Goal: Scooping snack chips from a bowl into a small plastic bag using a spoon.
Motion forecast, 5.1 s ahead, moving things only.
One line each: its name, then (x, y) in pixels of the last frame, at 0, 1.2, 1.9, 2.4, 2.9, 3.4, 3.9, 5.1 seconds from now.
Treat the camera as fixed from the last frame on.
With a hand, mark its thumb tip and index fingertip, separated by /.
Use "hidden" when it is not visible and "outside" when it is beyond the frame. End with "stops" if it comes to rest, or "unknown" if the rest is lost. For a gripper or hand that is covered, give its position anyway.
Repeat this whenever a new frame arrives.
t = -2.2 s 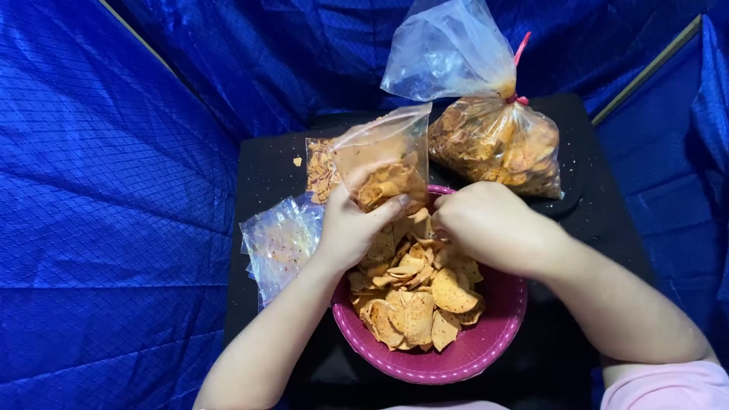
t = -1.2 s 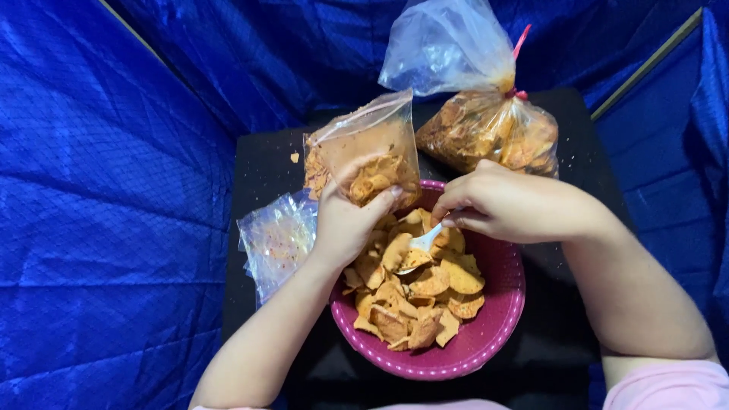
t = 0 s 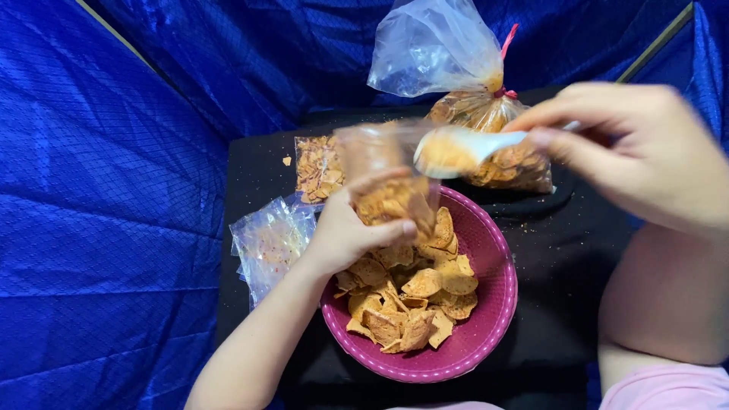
small clear zip bag of chips: (387, 182) (427, 217) (412, 219) (404, 213) (364, 160) stops
white plastic spoon: (469, 148) (440, 181) (421, 196) (407, 192) (483, 196) hidden hidden (417, 240)
left hand: (413, 230)/(410, 174) (424, 270)/(431, 216) (422, 265)/(430, 208) (424, 251)/(436, 179) (381, 205)/(373, 167) (380, 199)/(369, 163) (381, 192)/(365, 160) (383, 197)/(373, 167)
right hand: (531, 141)/(510, 129) (491, 177)/(471, 163) (455, 188)/(428, 184) (455, 193)/(437, 179) (525, 197)/(520, 191) (467, 255)/(468, 266) (458, 266)/(460, 271) (447, 231)/(464, 244)

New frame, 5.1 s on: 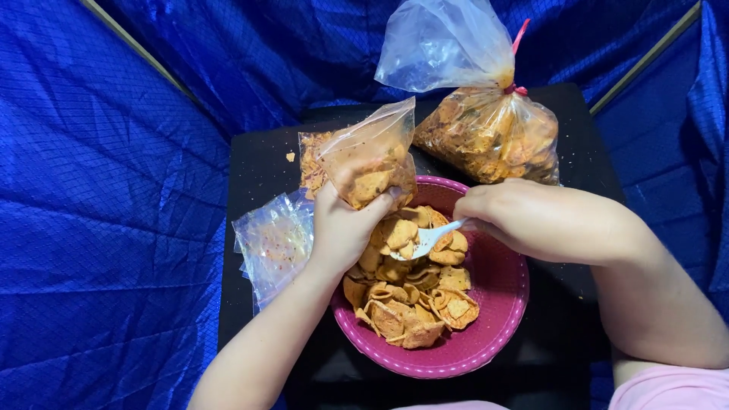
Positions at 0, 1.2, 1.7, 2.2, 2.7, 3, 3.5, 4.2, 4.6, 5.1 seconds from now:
small clear zip bag of chips: (371, 157) (431, 214) (438, 219) (442, 224) (443, 227) (441, 230) (432, 223) (427, 226) (423, 224) (428, 219)
white plastic spoon: (427, 238) (518, 135) (498, 144) (501, 150) (500, 155) (477, 178) (441, 196) (430, 209) (449, 197) (428, 199)
left hand: (393, 194)/(383, 163) (436, 253)/(446, 193) (439, 260)/(451, 195) (442, 269)/(456, 203) (441, 274)/(451, 215) (440, 275)/(444, 213) (442, 256)/(457, 193) (428, 221)/(442, 207) (414, 209)/(435, 205) (448, 254)/(446, 188)
right hand: (458, 229)/(475, 243) (591, 142)/(562, 122) (568, 146)/(541, 124) (568, 145)/(545, 124) (566, 149)/(542, 128) (544, 171)/(517, 158) (494, 175)/(459, 169) (496, 198)/(453, 186) (535, 175)/(496, 178) (493, 181)/(464, 168)

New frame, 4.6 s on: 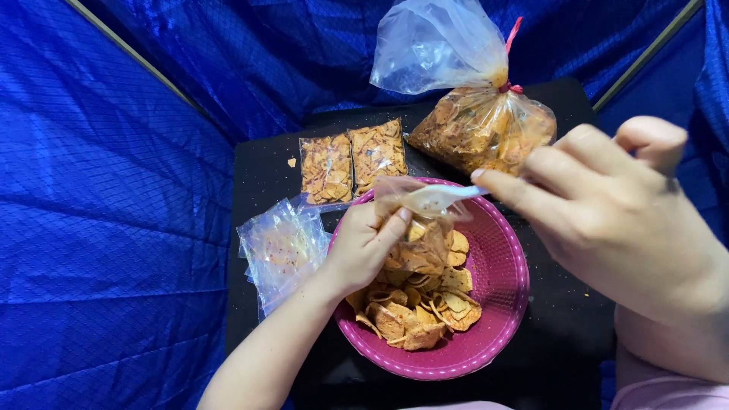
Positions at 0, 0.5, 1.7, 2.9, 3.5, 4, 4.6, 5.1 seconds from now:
small clear zip bag of chips: (417, 225) (422, 221) (374, 170) (379, 176) (367, 173) (370, 173) (398, 206) (411, 218)
white plastic spoon: (440, 198) (417, 202) (477, 265) hidden (398, 296) (414, 253) (464, 140) (472, 134)
left hand: (408, 211)/(429, 206) (441, 255)/(439, 190) (397, 204)/(387, 172) (400, 199)/(391, 167) (402, 197)/(386, 176) (402, 198)/(385, 179) (413, 235)/(416, 185) (423, 245)/(428, 191)
right hand: (525, 174)/(485, 178) (480, 182)/(451, 169) (517, 268)/(518, 279) (443, 282)/(430, 280) (455, 270)/(431, 270) (462, 245)/(444, 241) (541, 131)/(514, 118) (542, 123)/(516, 111)

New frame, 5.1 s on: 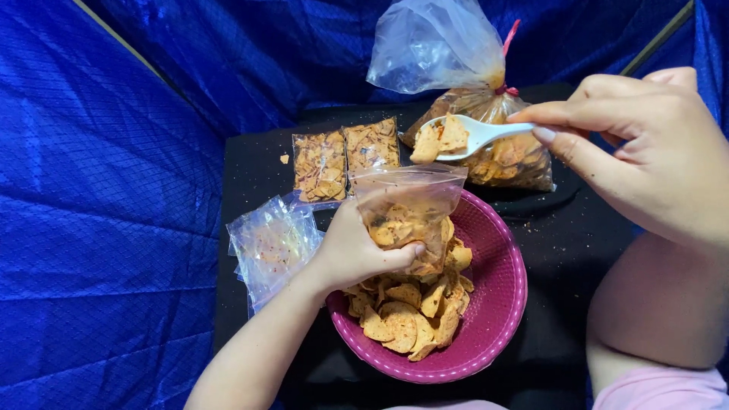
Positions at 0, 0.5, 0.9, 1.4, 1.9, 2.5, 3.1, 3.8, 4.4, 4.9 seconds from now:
small clear zip bag of chips: (407, 219) (413, 223) (413, 226) (411, 226) (404, 222) (376, 178) (356, 172) (352, 182) (404, 173) (440, 215)
white plastic spoon: (469, 136) (473, 143) (464, 164) (414, 193) (411, 211) (499, 168) (432, 218) (462, 218) (464, 236) (443, 252)
magenta plastic bowl of chips: (426, 282) (426, 282) (426, 282) (426, 282) (426, 282) (426, 282) (425, 289) (419, 321) (426, 336) (430, 312)
left hand: (418, 245)/(424, 191) (415, 256)/(434, 191) (421, 257)/(423, 201) (432, 255)/(430, 180) (420, 253)/(420, 202) (394, 204)/(377, 163) (383, 195)/(362, 151) (387, 207)/(366, 166) (422, 193)/(412, 141) (426, 246)/(435, 164)
right hand: (539, 126)/(513, 114) (545, 142)/(513, 125) (541, 160)/(503, 144) (469, 186)/(440, 178) (428, 212)/(429, 190) (562, 166)/(556, 144) (477, 214)/(451, 209) (510, 249)/(493, 229) (521, 254)/(501, 233) (444, 265)/(436, 273)

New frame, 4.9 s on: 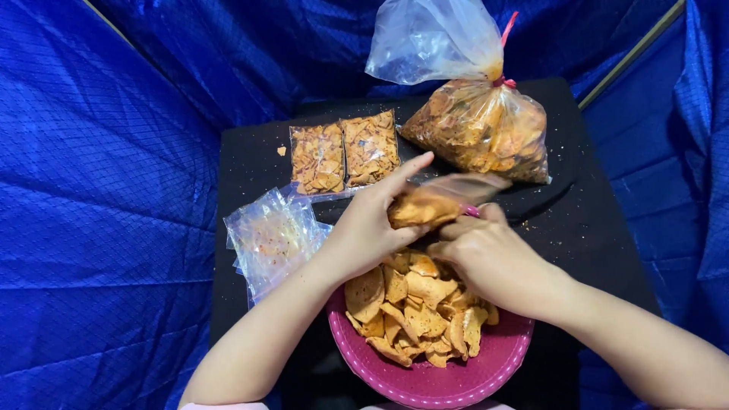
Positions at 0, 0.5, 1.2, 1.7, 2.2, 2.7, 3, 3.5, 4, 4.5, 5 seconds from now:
small clear zip bag of chips: (439, 202) (405, 179) (406, 178) (404, 172) (410, 185) (415, 222) (414, 221) (416, 223) (414, 223) (409, 209) (409, 207)
white plastic spoon: (441, 240) (421, 256) (431, 253) (424, 236) (476, 210) (467, 139) (462, 150) (450, 169) (425, 190) (423, 181) (422, 175)
left hand: (425, 233)/(434, 151) (418, 192)/(413, 176) (437, 218)/(422, 169) (422, 191)/(417, 164) (418, 229)/(420, 189) (420, 259)/(426, 206) (419, 260)/(425, 208) (425, 260)/(432, 217) (421, 253)/(429, 223) (420, 249)/(416, 203) (420, 242)/(419, 206)
right hand: (441, 253)/(433, 261) (426, 255)/(425, 252) (448, 249)/(437, 247) (451, 234)/(442, 226) (528, 207)/(502, 198) (513, 130)/(496, 129) (507, 145)/(487, 139) (502, 167)/(474, 156) (439, 215)/(432, 181) (453, 171)/(458, 163) (454, 162)/(458, 156)

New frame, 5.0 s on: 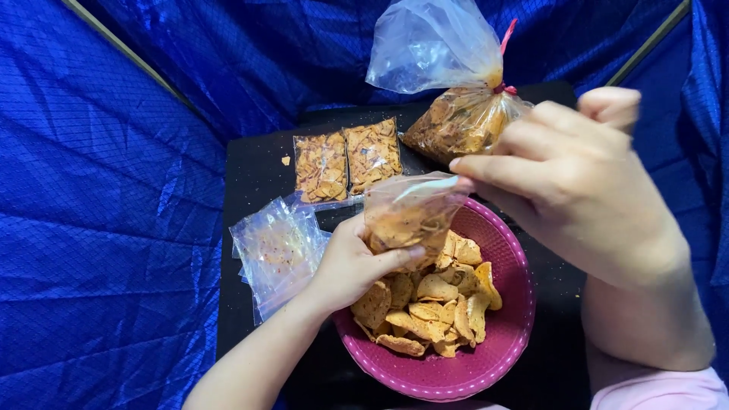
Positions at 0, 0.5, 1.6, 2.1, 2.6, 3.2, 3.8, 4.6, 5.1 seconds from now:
small clear zip bag of chips: (411, 220) (371, 188) (387, 199) (374, 186) (353, 183) (355, 179) (381, 202) (416, 235) (416, 233)
white plastic spoon: (421, 190) (510, 161) hidden (414, 264) (408, 252) (411, 252) (463, 198) (457, 146) (455, 151)
left hand: (422, 255)/(421, 218) (391, 216)/(377, 185) (401, 216)/(393, 195) (387, 208)/(377, 187) (374, 201)/(361, 175) (382, 201)/(367, 179) (400, 228)/(400, 203) (425, 261)/(419, 212) (420, 256)/(422, 212)
right hand: (454, 177)/(457, 171) (556, 154)/(551, 147) (422, 277)/(415, 280) (430, 262)/(425, 261) (429, 248)/(422, 242) (437, 243)/(435, 240) (515, 188)/(495, 184) (497, 137)/(490, 134) (499, 142)/(494, 141)

